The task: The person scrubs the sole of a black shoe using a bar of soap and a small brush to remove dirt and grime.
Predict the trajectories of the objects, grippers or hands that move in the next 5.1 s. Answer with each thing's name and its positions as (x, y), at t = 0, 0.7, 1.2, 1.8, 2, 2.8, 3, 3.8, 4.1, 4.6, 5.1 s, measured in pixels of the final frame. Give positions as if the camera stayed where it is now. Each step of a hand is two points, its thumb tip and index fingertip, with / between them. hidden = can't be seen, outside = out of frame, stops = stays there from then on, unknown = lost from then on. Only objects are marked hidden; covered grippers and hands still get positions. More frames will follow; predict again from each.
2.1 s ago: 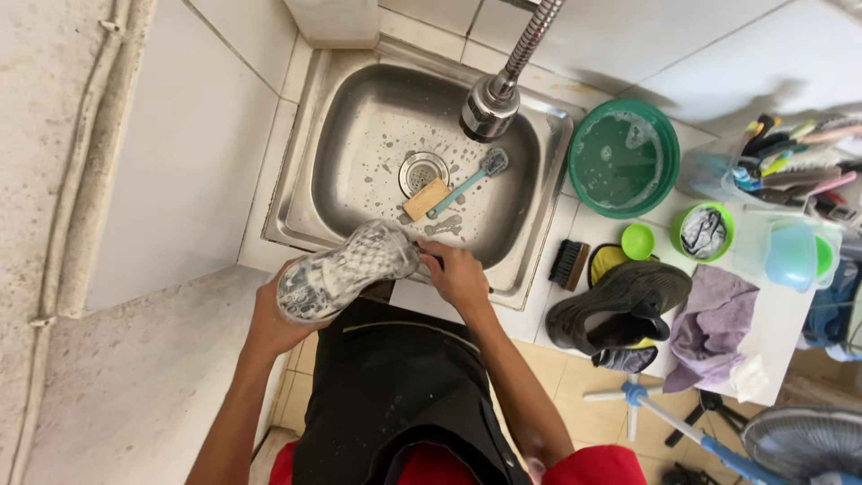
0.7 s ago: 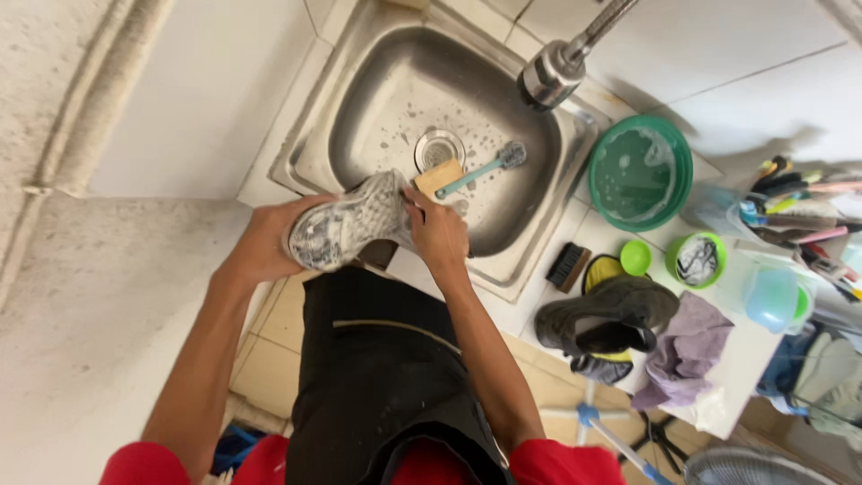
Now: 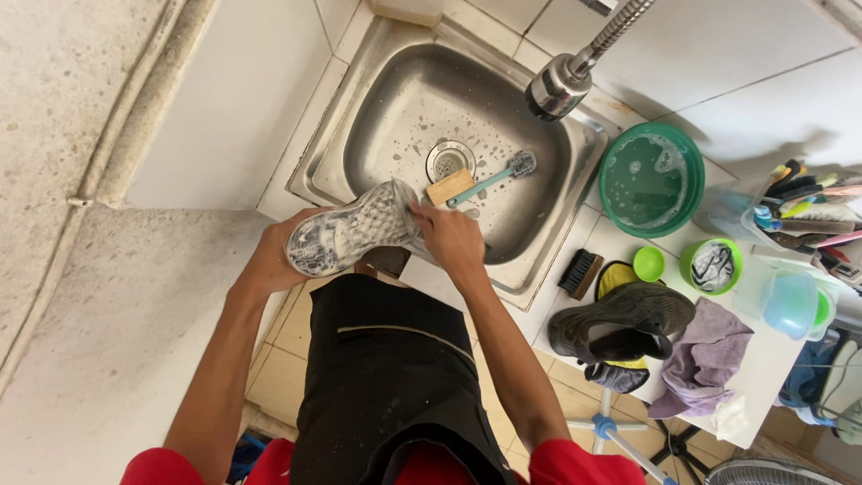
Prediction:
black shoe: (353, 230) (352, 239) (352, 246) (353, 246) (352, 248) (347, 247) (351, 251) (345, 247) (346, 247) (342, 252) (341, 256)
thin black-handled brush: (416, 216) (419, 239) (408, 191) (426, 249) (415, 193) (439, 226) (438, 197) (406, 206) (410, 198) (420, 218) (352, 249)
left hand: (338, 277)/(337, 218) (339, 288)/(335, 230) (339, 292)/(334, 237) (337, 296)/(328, 242) (335, 298)/(326, 242) (332, 296)/(320, 242) (332, 298)/(322, 244) (332, 297)/(326, 241) (335, 299)/(324, 243) (328, 302)/(317, 249) (330, 303)/(319, 248)
right hand: (419, 229)/(413, 219) (417, 252)/(408, 241) (404, 202)/(398, 185) (432, 264)/(428, 256) (403, 199)/(399, 186) (425, 233)/(423, 224) (421, 212)/(419, 201) (389, 214)/(397, 206) (399, 211)/(397, 200) (410, 226)/(407, 212) (360, 267)/(352, 256)

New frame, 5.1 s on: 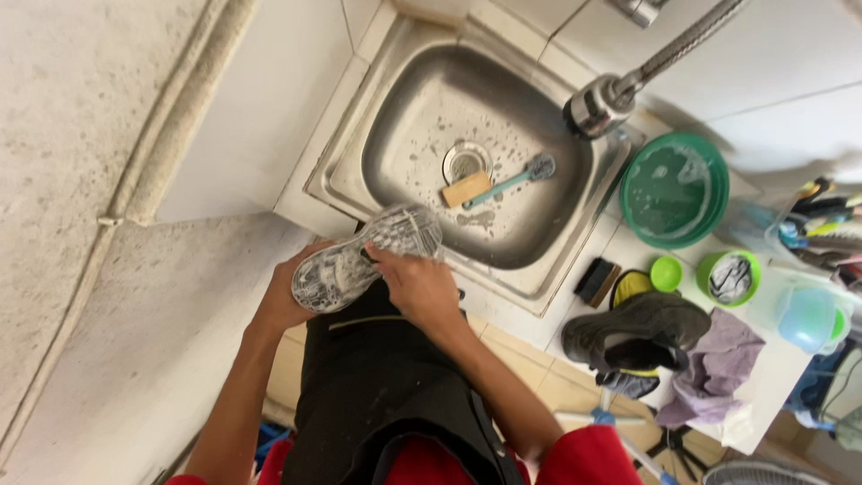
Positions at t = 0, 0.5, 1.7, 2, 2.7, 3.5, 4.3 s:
black shoe: (361, 260) (361, 255) (344, 255) (342, 250) (437, 233) (496, 180) (465, 168)
thin black-handled brush: (374, 256) hidden (462, 206) (444, 203) (506, 214) (525, 217) (525, 217)
left hand: (349, 307)/(339, 252) (347, 302)/(334, 249) (326, 288)/(310, 249) (315, 278)/(322, 255) (416, 277)/(431, 203) (480, 207)/(529, 159) (437, 183)/(485, 135)
right hand: (381, 273)/(372, 261) (424, 263)/(420, 260) (453, 216)/(449, 206) (433, 206)/(428, 192) (514, 197)/(497, 226) (620, 61)/(684, 21) (531, 110)/(524, 129)

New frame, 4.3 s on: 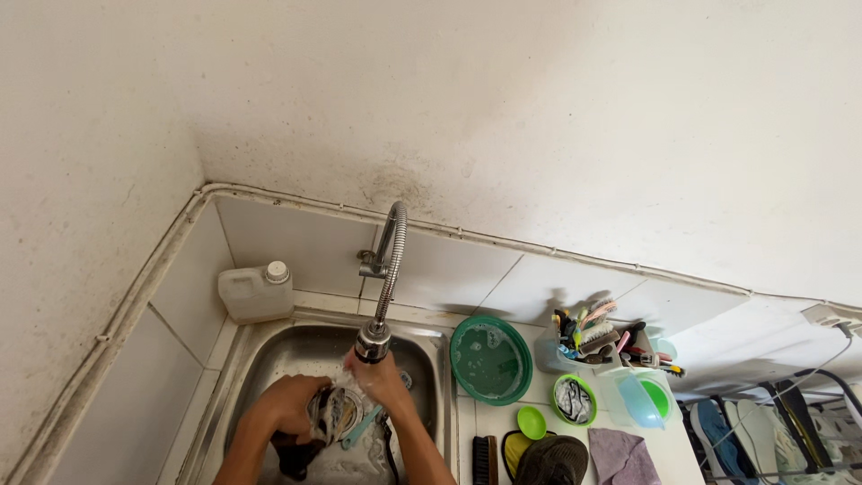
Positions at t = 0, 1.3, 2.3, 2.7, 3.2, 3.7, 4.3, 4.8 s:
black shoe: (323, 422) (320, 402) (293, 411) (280, 452) (272, 459) (267, 465) (267, 462) (267, 457)
wooden block brush: (344, 434) (344, 434) (344, 434) (338, 427) (345, 431) (360, 420) (356, 400) (355, 412)
left hand: (300, 448)/(333, 387) (298, 424)/(343, 368) (255, 439)/(295, 379) outside/(278, 424) outside/(273, 432) outside/(275, 438) outside/(277, 436) outside/(279, 432)
right hand: (348, 359)/(349, 373) (359, 385)/(335, 397) (358, 371)/(346, 358) (321, 429)/(345, 403) (336, 452)/(336, 419) (363, 413)/(350, 387) (367, 350)/(362, 356) (359, 373)/(352, 395)

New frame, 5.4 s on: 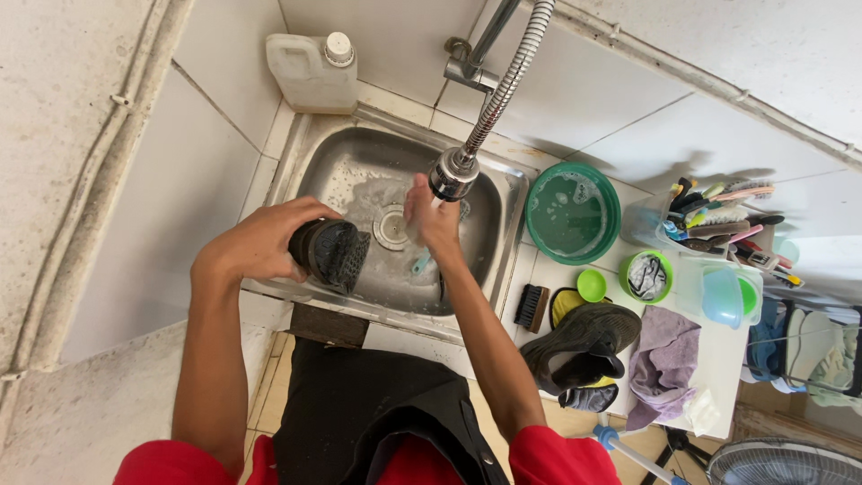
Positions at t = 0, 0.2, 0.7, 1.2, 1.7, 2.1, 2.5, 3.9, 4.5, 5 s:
black shoe: (330, 253) (330, 251) (326, 233) (327, 241) (371, 257) (406, 260) (410, 261) (359, 261) (385, 253) (374, 251)
wooden block brush: (418, 220) (426, 221) (428, 270) (478, 115) (435, 253) (567, 205) (562, 203) (407, 246) (348, 251) (329, 273)
chrome faucet lever: (485, 105) (485, 105) (485, 105) (483, 81) (488, 81) (490, 81) (490, 81) hidden hidden hidden
left hand: (299, 286)/(344, 232) (299, 284)/(343, 229) (295, 277)/(330, 204) (297, 285)/(330, 212) (346, 289)/(385, 242) (399, 294)/(427, 251) (394, 290)/(424, 249) (359, 300)/(353, 249) (367, 286)/(365, 248) (358, 289)/(364, 251)
right hand: (417, 178)/(402, 209) (448, 187)/(427, 213) (406, 262)/(408, 260) (475, 85)/(494, 74) (426, 245)/(447, 238) (545, 211)/(571, 200) (543, 211)/(574, 195) (399, 241)/(400, 239) (343, 268)/(352, 252) (319, 288)/(327, 261)

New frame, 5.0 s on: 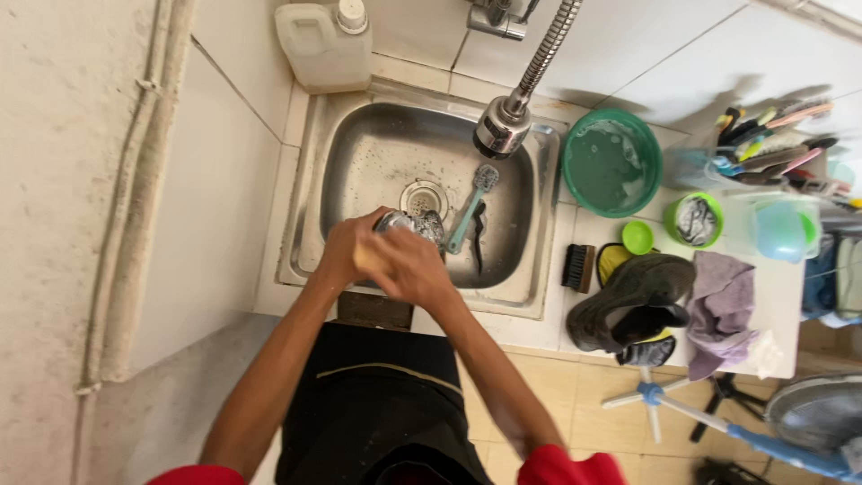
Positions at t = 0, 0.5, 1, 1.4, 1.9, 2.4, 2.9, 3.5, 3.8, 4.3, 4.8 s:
black shoe: (408, 229) (347, 287) (345, 299) (357, 294) (376, 277) (367, 292) (356, 298) (338, 317) (335, 320) (345, 325) (333, 313)
wooden block brush: (369, 256) (385, 255) (391, 255) (430, 254) (352, 289) (424, 240) (386, 292) (372, 299) (362, 304) (411, 241) (403, 242)
left hand: (397, 270)/(398, 230) (368, 325)/(335, 272) (359, 341)/(337, 285) (357, 341)/(329, 289) (360, 324)/(347, 269) (372, 346)/(357, 272) (359, 350)/(333, 286) (347, 365)/(304, 322) (344, 368)/(298, 329) (336, 388)/(301, 334) (320, 356)/(328, 332)
right hand: (361, 273)/(364, 244) (376, 273)/(384, 255) (361, 277)/(369, 254) (419, 267)/(424, 250) (334, 312)/(340, 277) (401, 243)/(405, 235) (374, 333)/(367, 329) (353, 325)/(355, 297) (348, 330)/(347, 302) (384, 246)/(386, 239) (389, 252)/(381, 252)

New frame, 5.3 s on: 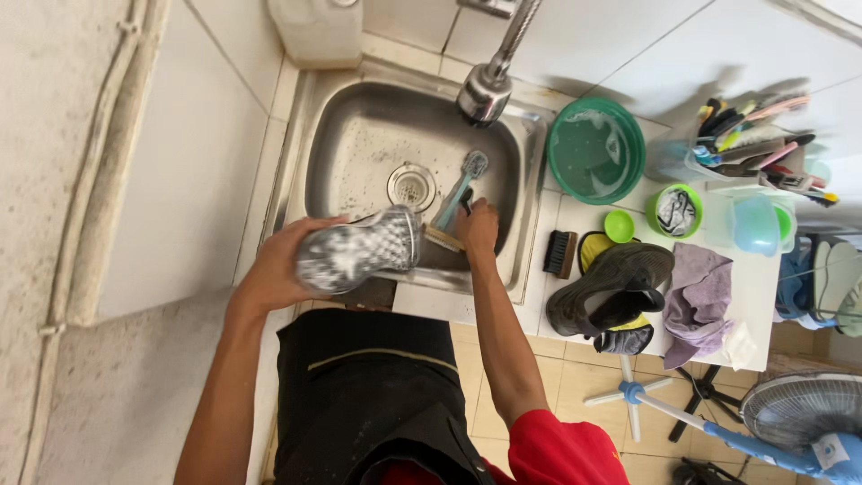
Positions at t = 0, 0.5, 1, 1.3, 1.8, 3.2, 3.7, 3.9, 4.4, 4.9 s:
black shoe: (358, 251) (439, 217) (453, 225) (432, 213) (423, 234) (414, 241) (415, 240) (414, 239) (408, 231) (406, 223)
thin black-handled brush: (466, 202) (551, 180) (579, 176) (556, 168) (483, 219) (477, 247) (460, 254) (468, 252) (454, 258) (465, 240)
left hand: (351, 314)/(338, 239) (406, 252)/(438, 202) (417, 247)/(462, 207) (413, 237)/(436, 186) (399, 261)/(415, 220) (401, 270)/(414, 230) (396, 269)/(420, 225) (393, 269)/(411, 228) (392, 266)/(404, 217) (397, 260)/(400, 207)
right hand: (456, 208)/(471, 209) (537, 197)/(550, 184) (570, 191)/(572, 187) (549, 190)/(551, 184) (471, 211)/(466, 223) (457, 235)/(450, 250) (433, 244)/(428, 267) (459, 239)/(453, 257) (447, 244)/(441, 261) (458, 225)/(450, 240)

